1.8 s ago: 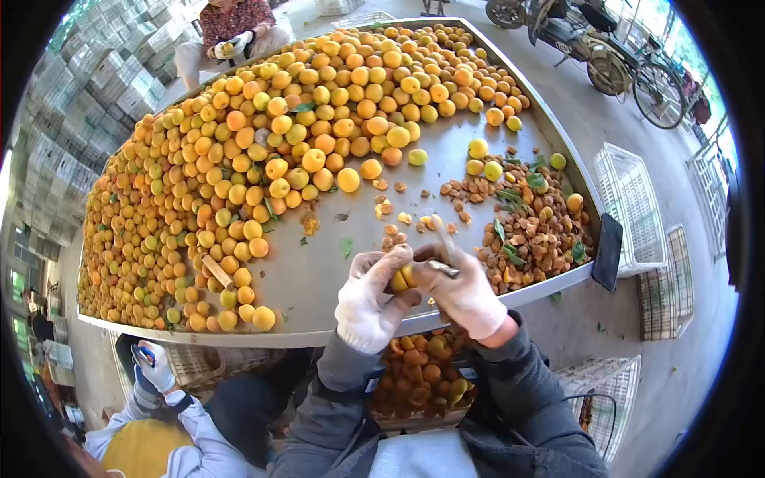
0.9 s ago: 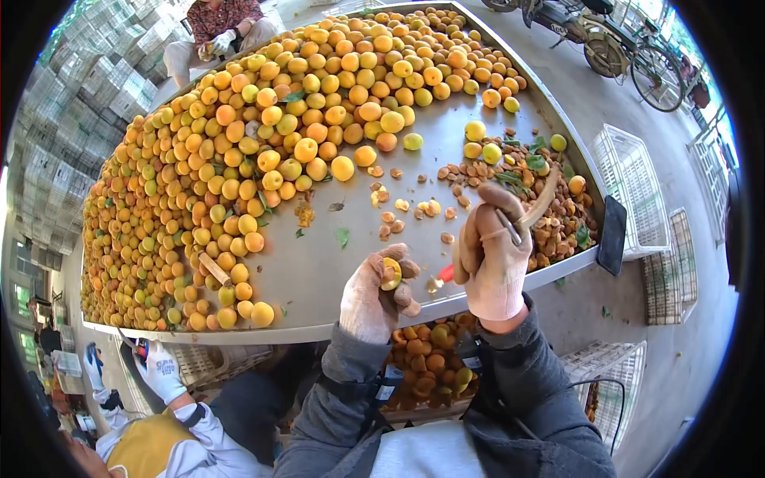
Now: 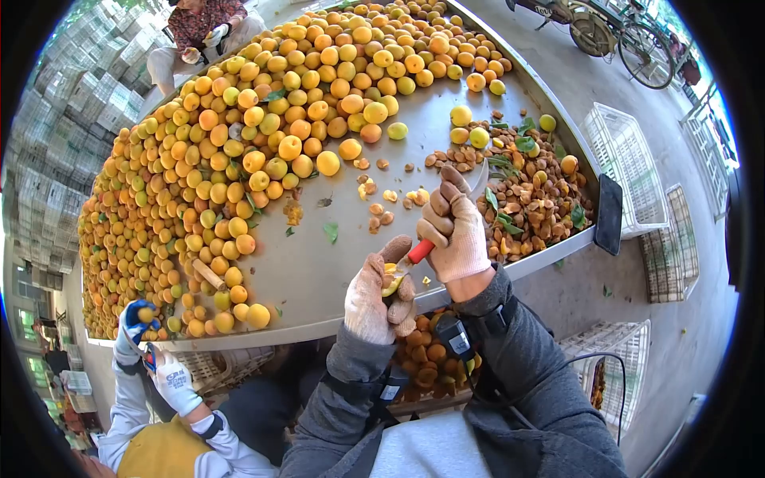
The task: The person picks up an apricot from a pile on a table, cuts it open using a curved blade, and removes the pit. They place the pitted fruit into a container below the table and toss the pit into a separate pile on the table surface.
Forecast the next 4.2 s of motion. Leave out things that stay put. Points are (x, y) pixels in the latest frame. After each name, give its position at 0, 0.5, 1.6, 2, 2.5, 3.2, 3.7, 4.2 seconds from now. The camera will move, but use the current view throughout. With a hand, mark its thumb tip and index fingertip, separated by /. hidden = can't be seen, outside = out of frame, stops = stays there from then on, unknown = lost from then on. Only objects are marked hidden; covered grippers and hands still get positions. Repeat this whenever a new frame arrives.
curved knife with red handle: (449, 222) (451, 225) (416, 243) (452, 217) (416, 240) (394, 276) (386, 275) (446, 245)
yellow-green apricot: (391, 280) (394, 279) (367, 267) hidden hidden hidden hidden hidden
orange apricot: (245, 244) (245, 244) (245, 244) (248, 243) (313, 228) (360, 246) (373, 259) (350, 247)
left hand: (369, 255)/(403, 246) (374, 255)/(415, 245) (355, 261)/(369, 242) (264, 243)/(248, 227) (317, 241)/(308, 214) (355, 259)/(351, 225) (382, 270)/(356, 233) (353, 266)/(329, 226)
right hand: (446, 185)/(444, 169) (447, 192)/(446, 172) (391, 244)/(391, 240) (418, 220)/(421, 219) (396, 250)/(392, 229) (389, 288)/(378, 280) (374, 288)/(374, 284) (410, 272)/(403, 264)

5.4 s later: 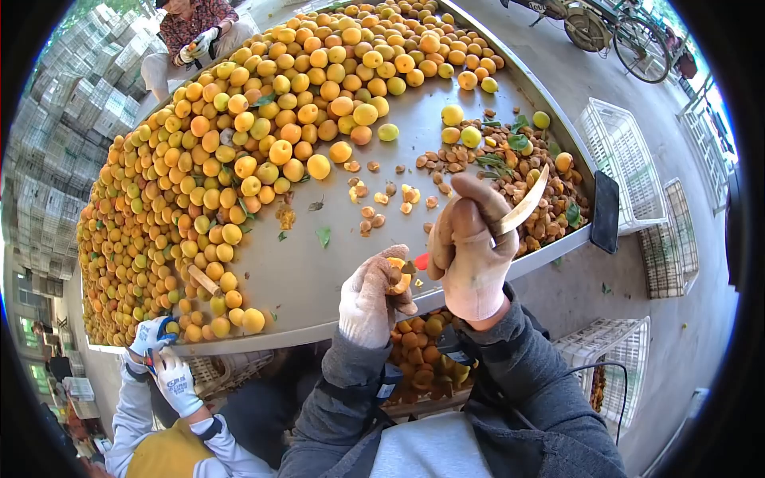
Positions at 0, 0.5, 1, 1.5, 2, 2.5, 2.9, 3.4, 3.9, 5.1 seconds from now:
curved knife with red handle: (488, 231) (435, 224) (380, 249) (422, 244) (496, 200) (531, 205) (414, 248) (431, 248) (390, 280) (403, 282)
orange apricot: (397, 275) (385, 279) (355, 254) (356, 292) hidden hidden hidden hidden hidden hidden
yellow apricot: (318, 166) (318, 166) (318, 166) (318, 166) (320, 165) (349, 193) (375, 251) (351, 247) (356, 247) (383, 259)
left hand: (377, 259)/(402, 255) (365, 260)/(391, 260) (337, 254)/(350, 238) (348, 284)/(366, 265) (320, 164)/(303, 155) (356, 208)/(349, 173) (385, 279)/(362, 226) (349, 267)/(347, 220) (356, 264)/(353, 229) (408, 284)/(369, 230)
right hand: (467, 207)/(452, 178) (443, 184)/(436, 172) (385, 257)/(376, 239) (386, 250)/(388, 249) (460, 198)/(452, 193) (541, 158)/(523, 148) (396, 264)/(386, 246) (409, 265)/(398, 257) (387, 290)/(380, 283) (384, 287)/(381, 275)

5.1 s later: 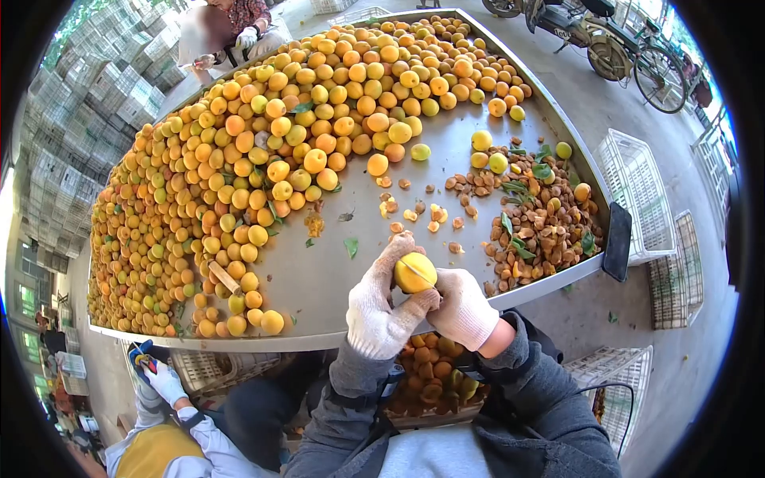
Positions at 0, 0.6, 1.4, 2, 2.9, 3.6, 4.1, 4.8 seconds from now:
curved knife with red handle: (432, 295) (422, 301) (423, 294) (421, 292) (449, 270) (431, 281) (515, 257) (484, 250)
yellow apricot: (415, 272) (399, 281) (405, 278) (413, 282) (419, 291) (410, 294) (440, 295) (426, 296)
left hand: (440, 297)/(406, 244) (415, 304)/(404, 249) (430, 296)/(401, 245) (441, 306)/(405, 256) (427, 290)/(414, 257) (386, 269)/(416, 274) (413, 271)/(441, 278) (399, 275)/(424, 262)
right hand: (413, 299)/(411, 287) (406, 306)/(402, 297) (410, 303)/(408, 296) (402, 326)/(398, 315) (422, 275)/(420, 257) (407, 281)/(399, 271) (488, 237)/(482, 210) (479, 221)/(478, 200)

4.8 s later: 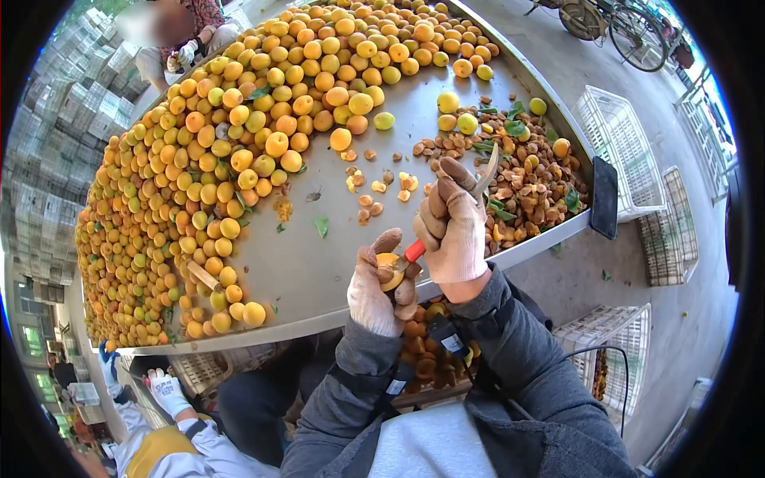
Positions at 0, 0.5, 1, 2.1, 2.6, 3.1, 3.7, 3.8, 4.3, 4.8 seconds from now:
curved knife with red handle: (454, 215) (438, 205) (461, 204) (450, 210) (324, 130) (344, 192) (375, 258) (377, 258) (377, 253) (384, 256)
yellow apricot: (388, 271) (403, 279) (376, 269) (391, 308) hidden hidden hidden hidden hidden hidden
yellow-orange apricot: (341, 140) (341, 140) (341, 140) (341, 140) (335, 140) (334, 219) (332, 237) (333, 238) (353, 243) (370, 248)
left hand: (367, 251)/(393, 235) (388, 252)/(427, 273) (363, 246)/(381, 235) (364, 268)/(388, 256) (319, 230)/(332, 212) (331, 242)/(313, 207) (314, 258)/(322, 216) (323, 257)/(322, 215) (361, 264)/(336, 220) (375, 267)/(356, 220)
right hand: (445, 184)/(443, 162) (415, 202)/(399, 182) (398, 224)/(387, 192) (423, 210)/(436, 196) (338, 137)/(335, 129) (320, 219)/(327, 205) (366, 272)/(352, 263) (366, 269)/(355, 260) (358, 264)/(353, 254) (367, 294)/(370, 294)

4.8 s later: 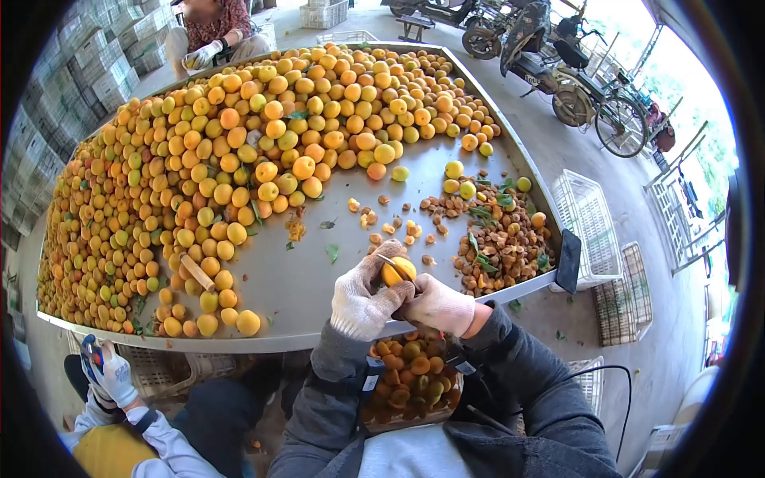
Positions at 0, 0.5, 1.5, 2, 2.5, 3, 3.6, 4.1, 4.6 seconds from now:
curved knife with red handle: (408, 281) (408, 278) (430, 257) (433, 294) (455, 226) (421, 221) (420, 234) (381, 261) (456, 181)
yellow-orange apricot: (398, 272) (402, 272) (400, 268) (349, 261) (385, 271) (375, 277) (378, 281) (361, 260) (412, 311)
left hand: (408, 285)/(394, 246) (416, 287)/(394, 246) (392, 275)/(386, 245) (322, 250)/(352, 240) (360, 257)/(388, 258) (352, 256)/(377, 253) (355, 262)/(383, 257) (337, 254)/(348, 237) (385, 279)/(413, 286)
right hand: (389, 310)/(388, 312) (395, 297)/(390, 293) (395, 261)/(391, 254) (414, 284)/(405, 279) (416, 213)/(413, 195) (418, 191)/(411, 177) (414, 203)/(409, 190) (378, 266)/(375, 249) (432, 186)/(439, 176)

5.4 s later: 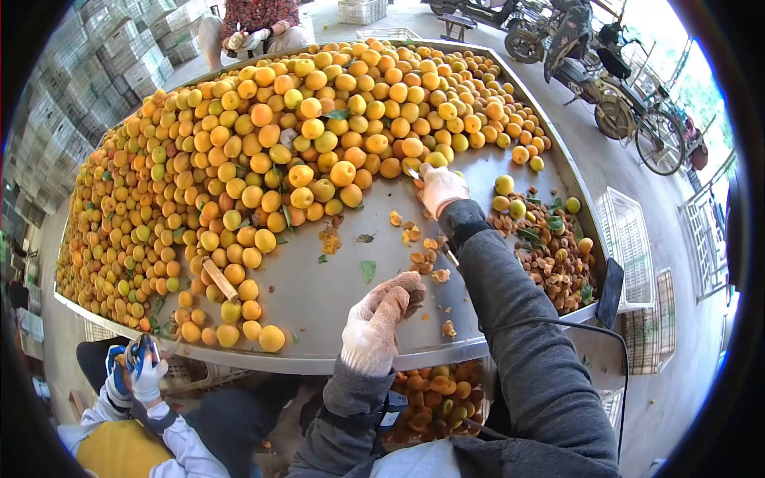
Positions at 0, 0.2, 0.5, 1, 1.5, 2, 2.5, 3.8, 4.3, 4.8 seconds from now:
curved knife with red handle: (421, 179) (426, 191) (431, 274) (444, 323) (435, 316) (525, 309) (475, 303) (498, 299) (537, 272) (484, 276)
reddish-orange apricot: (421, 183) (403, 193) (393, 278) (410, 303) (416, 310) (418, 311) (439, 319) (460, 323) (416, 311) (417, 322)
left hand: (397, 291)/(413, 279) (378, 281)/(392, 267) (389, 286)/(397, 263) (420, 318)/(412, 273) (442, 320)/(412, 275) (443, 322)/(417, 276) (445, 328)/(434, 289) (394, 302)/(419, 306) (387, 290)/(421, 283) (397, 296)/(422, 298)
right hand: (423, 189)/(427, 177) (404, 212)/(404, 188) (417, 290)/(412, 258) (436, 333)/(426, 319) (419, 331)/(414, 326) (483, 325)/(473, 313) (440, 313)/(432, 293) (464, 308)/(444, 299) (504, 245)/(497, 215) (443, 266)/(431, 251)

